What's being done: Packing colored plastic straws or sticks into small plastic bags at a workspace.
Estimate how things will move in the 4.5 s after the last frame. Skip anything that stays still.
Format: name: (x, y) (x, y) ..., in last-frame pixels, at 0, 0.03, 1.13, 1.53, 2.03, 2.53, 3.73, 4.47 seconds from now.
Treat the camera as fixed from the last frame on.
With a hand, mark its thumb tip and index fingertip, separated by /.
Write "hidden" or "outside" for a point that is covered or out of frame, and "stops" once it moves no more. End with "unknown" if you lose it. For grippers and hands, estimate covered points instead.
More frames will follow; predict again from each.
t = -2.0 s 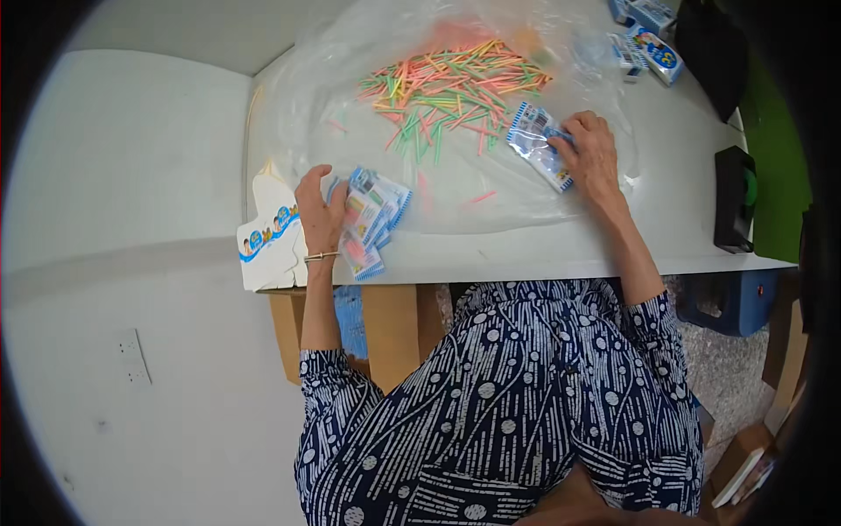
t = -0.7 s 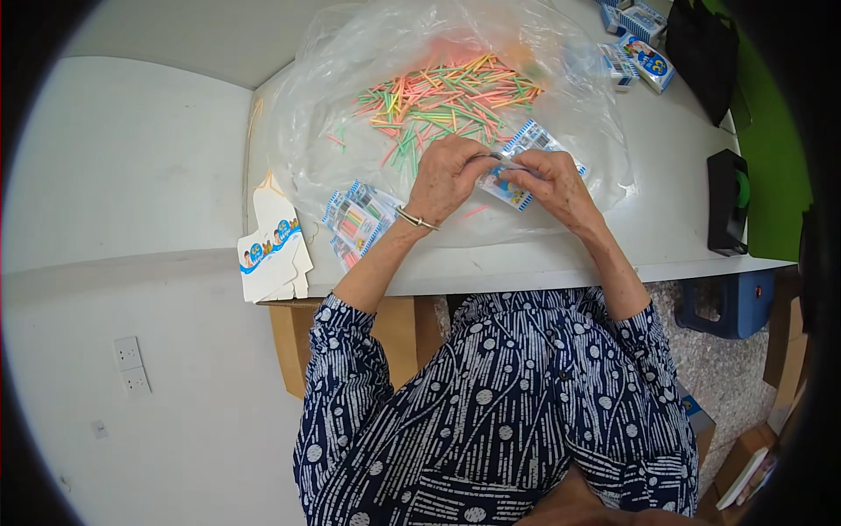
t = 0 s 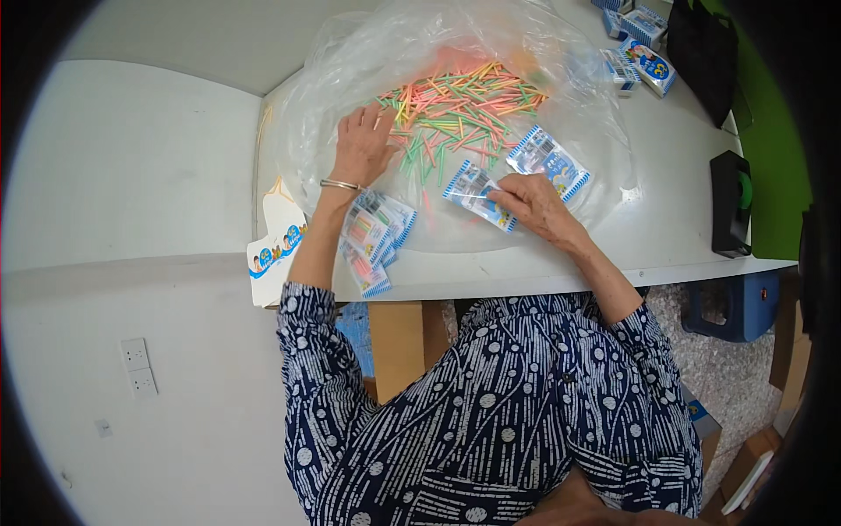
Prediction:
small blue-and-white plastic bag: (480, 196) (480, 196) (478, 202) (484, 171) (515, 108) (518, 107) (509, 165) (507, 163)
bunch of colored plastic sticks: hidden hidden hidden (394, 93) (472, 119) (479, 122) (459, 117) (488, 146)
left hand: (411, 142)/(405, 114) (402, 144)/(400, 113) (402, 108)/(406, 90) (400, 103)/(397, 96) (481, 99)/(485, 95) (481, 99)/(494, 101) (456, 91)/(492, 100) (488, 130)/(489, 109)
right hand: (497, 195)/(516, 202) (496, 196)/(515, 202) (492, 204)/(510, 207) (496, 182)/(509, 197) (512, 105)/(497, 103) (518, 105)/(505, 104) (524, 163)/(515, 171) (520, 163)/(507, 157)

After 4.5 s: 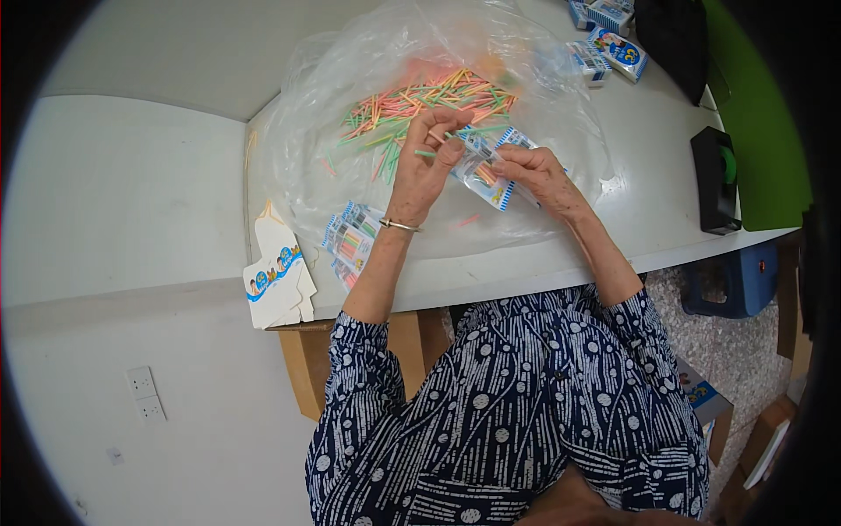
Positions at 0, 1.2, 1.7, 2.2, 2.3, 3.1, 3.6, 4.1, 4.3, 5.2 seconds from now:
small blue-and-white plastic bag: (482, 168) (471, 160) (473, 155) (484, 153) (490, 149) (478, 165) (473, 185) (477, 181) (469, 182) (448, 205)
bunch of colored plastic sticks: (460, 154) (480, 165) (479, 163) (490, 161) (497, 157) (485, 173) (482, 192) (484, 187) (476, 189) (459, 212)
left hand: (458, 138)/(458, 117) (461, 144)/(439, 112) (466, 152)/(454, 116) (432, 168)/(416, 138) (419, 192)/(408, 174) (404, 165)/(403, 157) (419, 131)/(416, 121) (471, 171)/(464, 146) (471, 176)/(451, 138) (445, 199)/(425, 165)
right hand: (496, 167)/(483, 161) (482, 176)/(472, 163) (480, 182)/(470, 168) (485, 180)/(480, 172) (487, 175)/(482, 167) (484, 180)/(478, 183) (483, 207)/(471, 195) (482, 203)/(476, 199) (477, 204)/(473, 203) (486, 208)/(478, 201)

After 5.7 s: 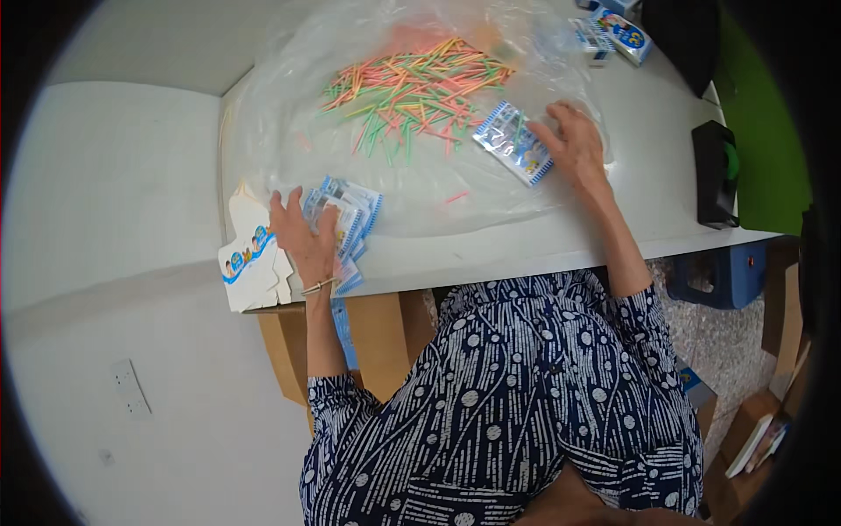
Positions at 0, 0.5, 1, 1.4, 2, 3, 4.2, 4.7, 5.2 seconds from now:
small blue-and-white plastic bag: (338, 224) (323, 213) stops
small blue-and-white plastic bag: (515, 143) (515, 139) (520, 137) (496, 158) (491, 166) (493, 169) (490, 168) (490, 82) (478, 74)
bunch of colored plastic sticks: (385, 201) (329, 216) stops
bunch of colored plastic sticks: hidden hidden hidden hidden hidden hidden hidden (395, 75) (435, 92)
left hand: (333, 206)/(303, 188) (477, 149)/(462, 113) (503, 108)/(498, 82) (471, 134)/(468, 122) (447, 122)/(454, 84) (403, 147)/(392, 133) (434, 102)/(434, 91) (411, 62)/(429, 65) (457, 83)/(456, 82)
right hand: (535, 128)/(549, 113) (529, 127)/(537, 124) (532, 112)/(532, 93) (507, 141)/(511, 137) (502, 154)/(517, 159) (501, 158)/(510, 161) (498, 157)/(509, 159) (496, 92)/(480, 99) (480, 83)/(460, 79)

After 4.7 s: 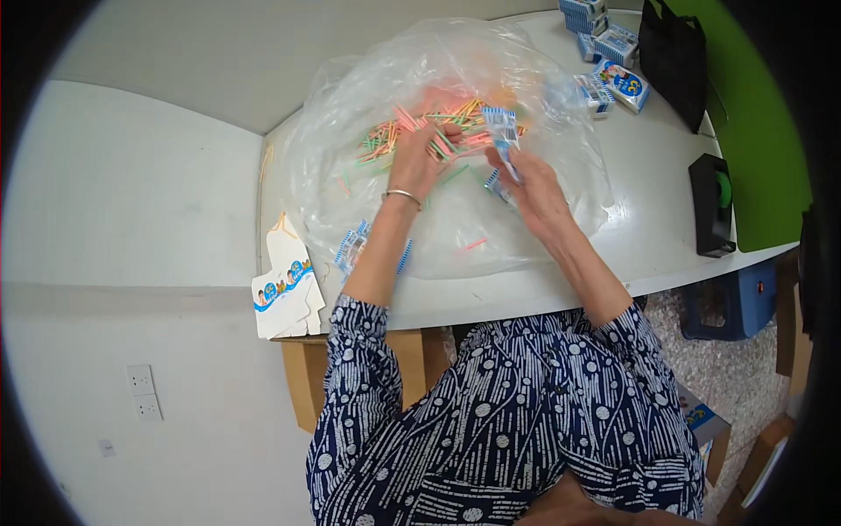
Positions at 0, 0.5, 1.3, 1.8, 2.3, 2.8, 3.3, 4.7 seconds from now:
small blue-and-white plastic bag: (503, 142) (492, 135) (475, 161) (484, 177) (489, 183) (486, 178) (484, 174) (498, 187)
bunch of colored plastic sticks: (424, 134) (457, 150) (403, 126) (436, 135) (440, 151) (478, 167) (486, 177) (501, 192)
left hand: (438, 123)/(454, 125) (477, 142)/(477, 141) (396, 104)/(415, 108) (439, 119)/(462, 124) (448, 143)/(468, 136) (477, 171)/(458, 141) (476, 159)/(465, 134) (445, 198)/(448, 187)
right hand: (510, 150)/(497, 156) (497, 141)/(480, 138) (496, 157)/(492, 167) (501, 174)/(493, 182) (502, 182)/(492, 187) (505, 177)/(494, 177) (503, 173)/(491, 164) (506, 191)/(500, 199)

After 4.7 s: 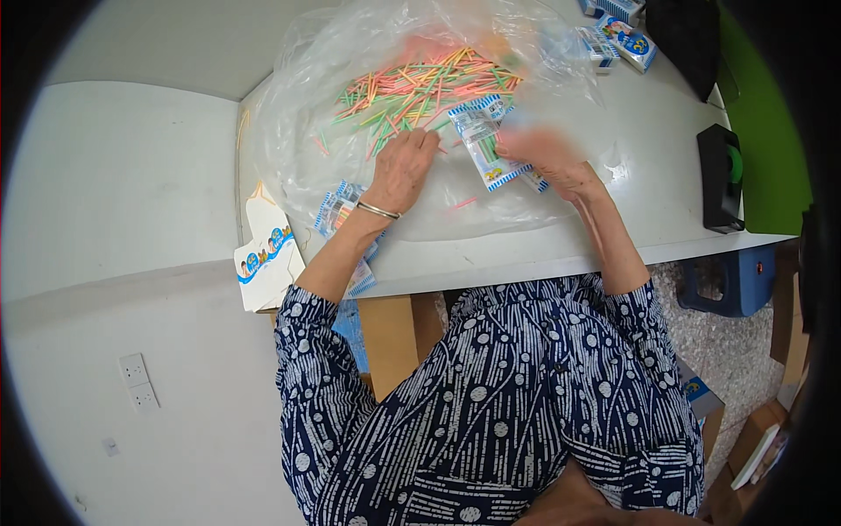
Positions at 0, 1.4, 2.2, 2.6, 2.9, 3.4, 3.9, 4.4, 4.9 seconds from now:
small blue-and-white plastic bag: (490, 143) (471, 170) (342, 226) (332, 219) stops
small blue-and-white plastic bag: (528, 164) (528, 164) (528, 164) (515, 148) (513, 146) (502, 147) (487, 162) (475, 154) (481, 154)
bunch of colored plastic sticks: (493, 149) (477, 175) (343, 226) (341, 224) stops
left hand: (430, 155)/(434, 144) (475, 156)/(465, 129) (334, 215)/(317, 194) (385, 177)/(368, 150) (491, 137)/(480, 111) (482, 133)/(480, 126) (473, 137)/(471, 132) (420, 86)/(414, 64) (416, 81)/(414, 68)
right hand: (498, 147)/(491, 156) (481, 177)/(472, 177) (537, 144)/(548, 124) (539, 139)/(543, 125) (524, 145)/(528, 124) (506, 146)/(508, 140) (496, 150)/(503, 155) (492, 154)/(505, 160) (492, 156)/(505, 162)

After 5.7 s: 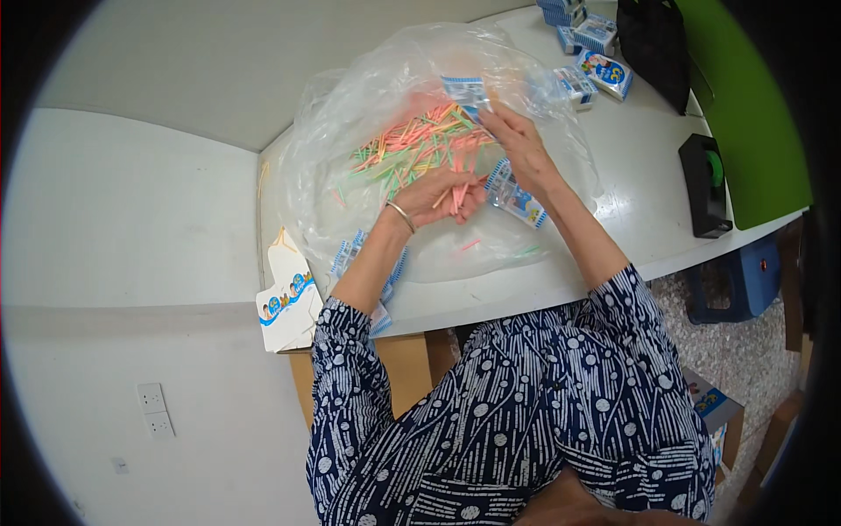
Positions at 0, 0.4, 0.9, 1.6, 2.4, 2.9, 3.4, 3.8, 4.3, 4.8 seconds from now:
small blue-and-white plastic bag: (469, 97) (440, 133) (480, 136) (490, 193) (493, 192) (489, 200) (488, 201) (492, 200) (484, 191) (471, 183)
bunch of colored plastic sticks: (459, 181) (473, 200) (444, 176) (417, 153) (424, 166) (424, 165) (431, 168) (449, 178) (471, 181) (478, 192)
left hand: (463, 168)/(473, 185) (483, 177)/(493, 190) (450, 151)/(459, 160) (408, 123)/(431, 132) (415, 139)/(442, 144) (416, 136)/(449, 147) (426, 144)/(464, 151) (452, 164)/(478, 159) (489, 198)/(465, 163) (470, 176)/(457, 146)
right hand: (485, 119)/(472, 123) (453, 144)/(446, 156) (491, 145)/(487, 150) (499, 185)/(499, 194) (488, 183)/(489, 190) (490, 185)/(491, 202) (488, 184)/(486, 201) (489, 184)/(484, 197) (491, 175)/(480, 176) (484, 191)/(475, 187)

